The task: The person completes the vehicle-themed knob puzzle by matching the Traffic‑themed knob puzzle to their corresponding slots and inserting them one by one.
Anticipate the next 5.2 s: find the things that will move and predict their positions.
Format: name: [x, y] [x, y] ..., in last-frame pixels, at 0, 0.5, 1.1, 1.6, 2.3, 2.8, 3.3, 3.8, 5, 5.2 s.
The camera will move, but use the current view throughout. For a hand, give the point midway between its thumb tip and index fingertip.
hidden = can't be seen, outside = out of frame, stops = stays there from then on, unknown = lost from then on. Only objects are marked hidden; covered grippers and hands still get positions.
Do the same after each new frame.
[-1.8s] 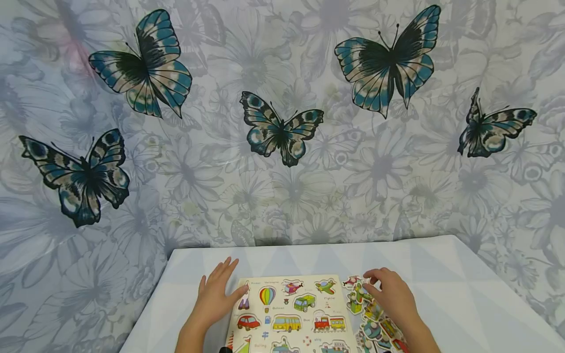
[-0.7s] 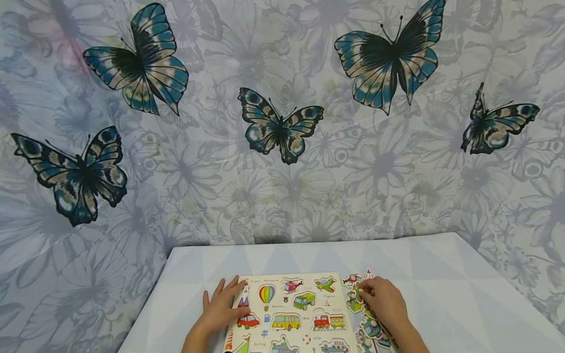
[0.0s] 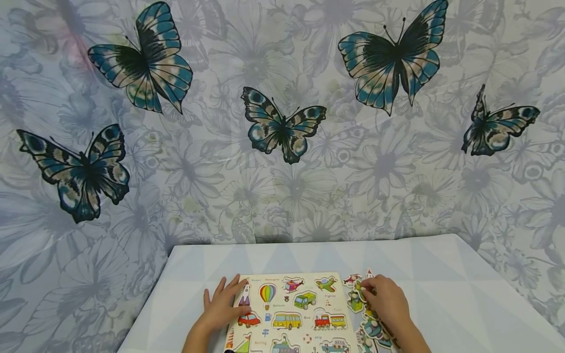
green airplane puzzle piece: [361, 286] [348, 283] [327, 284] stops
right hand: [362, 294] [347, 285] [329, 284] [323, 285] [324, 287] [324, 287] [325, 287] [349, 279] [353, 283] [354, 283]

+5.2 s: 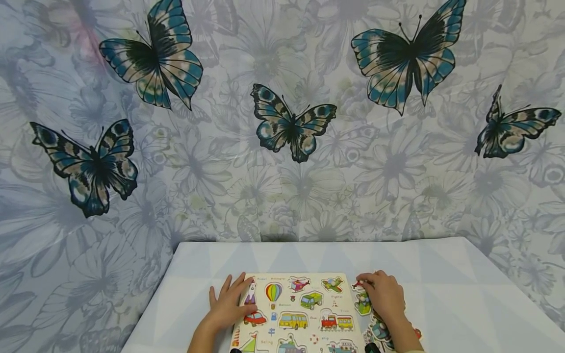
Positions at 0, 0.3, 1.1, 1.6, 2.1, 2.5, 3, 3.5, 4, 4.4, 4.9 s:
pink helicopter puzzle piece: [361, 284] [359, 283] [355, 281] [338, 282] [316, 282] [300, 284] stops
right hand: [361, 285] [361, 283] [354, 284] [339, 285] [318, 284] [307, 285] [300, 286] stops

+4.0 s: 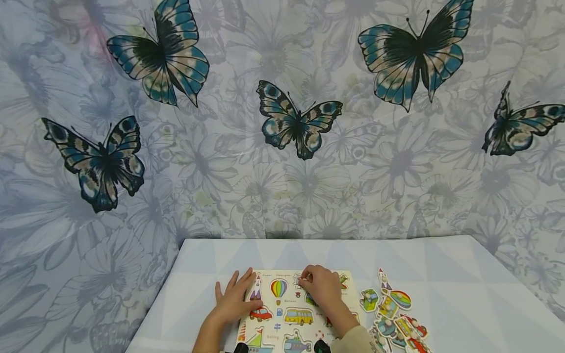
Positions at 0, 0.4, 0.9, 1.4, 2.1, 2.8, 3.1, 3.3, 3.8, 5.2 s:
right hand: [300, 283] [302, 284] [303, 285] [312, 282] [355, 285] [398, 288] [400, 293] stops

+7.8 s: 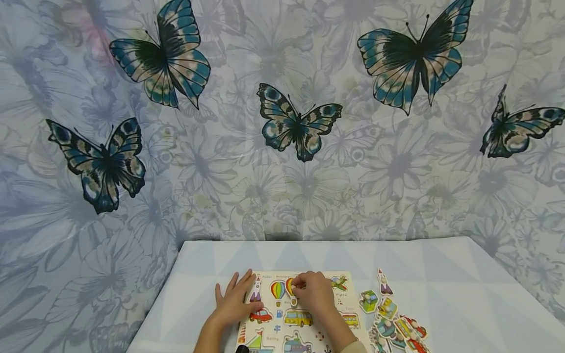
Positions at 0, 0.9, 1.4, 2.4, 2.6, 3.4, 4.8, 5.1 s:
rainbow hot-air balloon puzzle piece: [293, 286] [278, 289] stops
right hand: [291, 290] [276, 291] [277, 292] [275, 293] [278, 294] [311, 286] [364, 297] [365, 300]

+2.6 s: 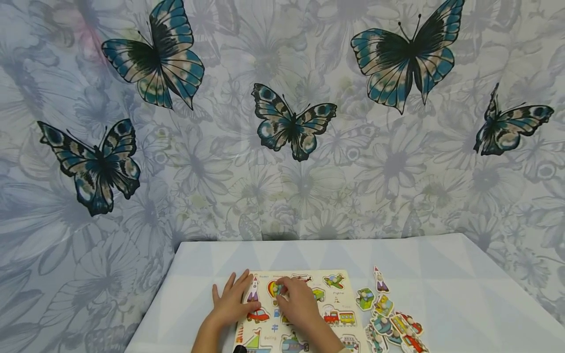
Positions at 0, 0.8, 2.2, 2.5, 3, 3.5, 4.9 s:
green truck puzzle piece: [365, 299] [365, 299] [365, 298] [365, 299] [364, 299] [364, 299] [347, 291]
right hand: [275, 294] [308, 285] [361, 294] [361, 298] [364, 299] [364, 298] [348, 295]

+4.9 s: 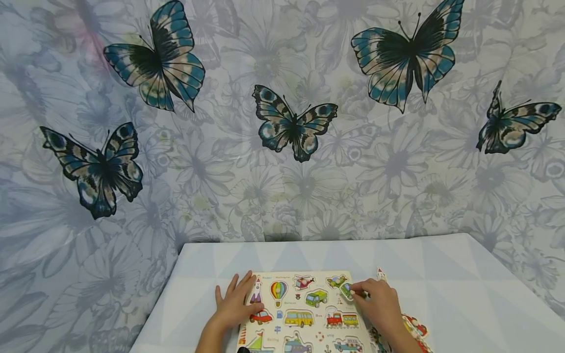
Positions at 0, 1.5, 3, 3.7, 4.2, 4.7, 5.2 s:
green truck puzzle piece: [350, 292] [314, 298] stops
right hand: [351, 297] [314, 302] [314, 301] [320, 295] [362, 277] [380, 277] [384, 280]

